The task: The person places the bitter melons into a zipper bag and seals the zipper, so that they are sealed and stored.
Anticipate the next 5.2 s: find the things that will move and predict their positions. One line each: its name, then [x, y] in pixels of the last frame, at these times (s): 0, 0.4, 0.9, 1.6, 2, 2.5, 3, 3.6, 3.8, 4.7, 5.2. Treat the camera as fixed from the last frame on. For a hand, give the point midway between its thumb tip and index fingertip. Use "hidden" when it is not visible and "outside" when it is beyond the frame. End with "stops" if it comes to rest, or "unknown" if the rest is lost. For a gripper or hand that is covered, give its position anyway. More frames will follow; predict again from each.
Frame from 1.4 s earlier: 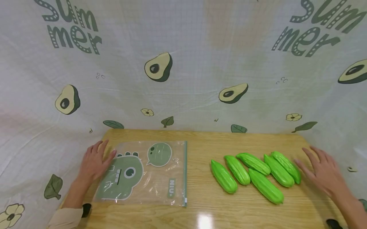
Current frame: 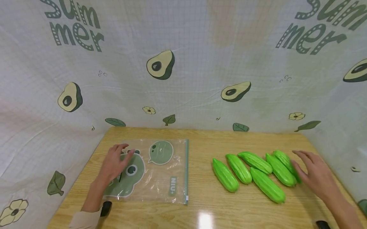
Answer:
left hand: [129, 149] [134, 151] [142, 152] [155, 153] [161, 153] [169, 154] [175, 156] [181, 157] [183, 158] [189, 166] [189, 173]
right hand: [297, 157] [291, 159] [282, 161] [268, 160] [261, 161] [250, 163] [239, 163] [226, 163] [223, 165] [208, 169] [205, 171]

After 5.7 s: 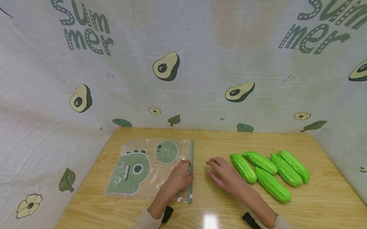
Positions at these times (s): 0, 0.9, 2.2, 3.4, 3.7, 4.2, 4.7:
clear zipper bag with green dinosaur print: [153, 169] [154, 169] [156, 167] [159, 163] [159, 163] [161, 161] [162, 160]
left hand: [192, 173] [190, 172] [191, 169] [187, 165] [186, 164] stops
right hand: [208, 170] [203, 165] [197, 164] [198, 167] [199, 169] stops

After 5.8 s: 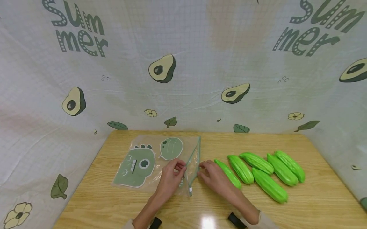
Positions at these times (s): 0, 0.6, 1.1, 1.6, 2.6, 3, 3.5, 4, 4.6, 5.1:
green bitter melon: [229, 174] [229, 174] [229, 174] [223, 171] [226, 175] [228, 175] [228, 175] [226, 172] [221, 166] [218, 160]
right hand: [199, 172] [208, 167] [214, 166] [217, 167] [220, 166] [223, 165] [224, 164] [225, 161] [225, 156] [224, 151]

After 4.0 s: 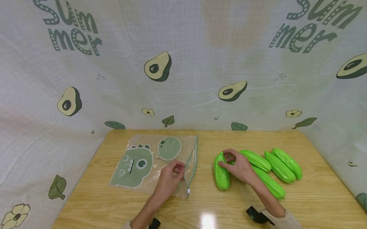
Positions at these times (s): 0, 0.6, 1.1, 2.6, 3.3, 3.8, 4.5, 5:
green bitter melon: [221, 171] [216, 165] [213, 159] [201, 154] [197, 155] [194, 156] [188, 159] [186, 159]
right hand: [222, 160] [222, 154] [222, 149] [209, 147] [206, 149] [204, 151] [201, 154] [198, 154]

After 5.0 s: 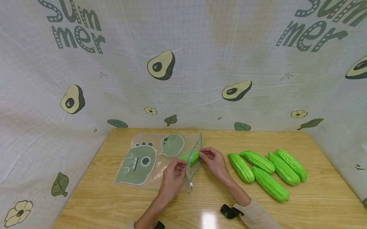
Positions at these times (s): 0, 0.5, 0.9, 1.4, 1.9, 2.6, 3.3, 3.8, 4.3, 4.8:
green bitter melon: [188, 159] [186, 160] [183, 160] [181, 160] [178, 160] [175, 162] [171, 164] stops
right hand: [201, 154] [198, 154] [196, 155] [195, 155] [193, 155] [190, 155] [187, 157] [188, 158] [194, 156] [199, 156]

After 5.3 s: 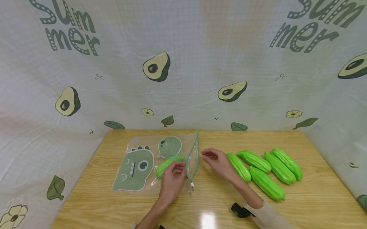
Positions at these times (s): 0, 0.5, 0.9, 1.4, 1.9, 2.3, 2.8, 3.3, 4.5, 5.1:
green bitter melon: [239, 167] [239, 167] [239, 167] [239, 167] [235, 166] [235, 167] [236, 171] [235, 171] [223, 166] [217, 162]
right hand: [203, 157] [212, 156] [218, 154] [224, 156] [227, 158] [227, 158] [228, 158] [227, 155] [225, 150] [224, 146]

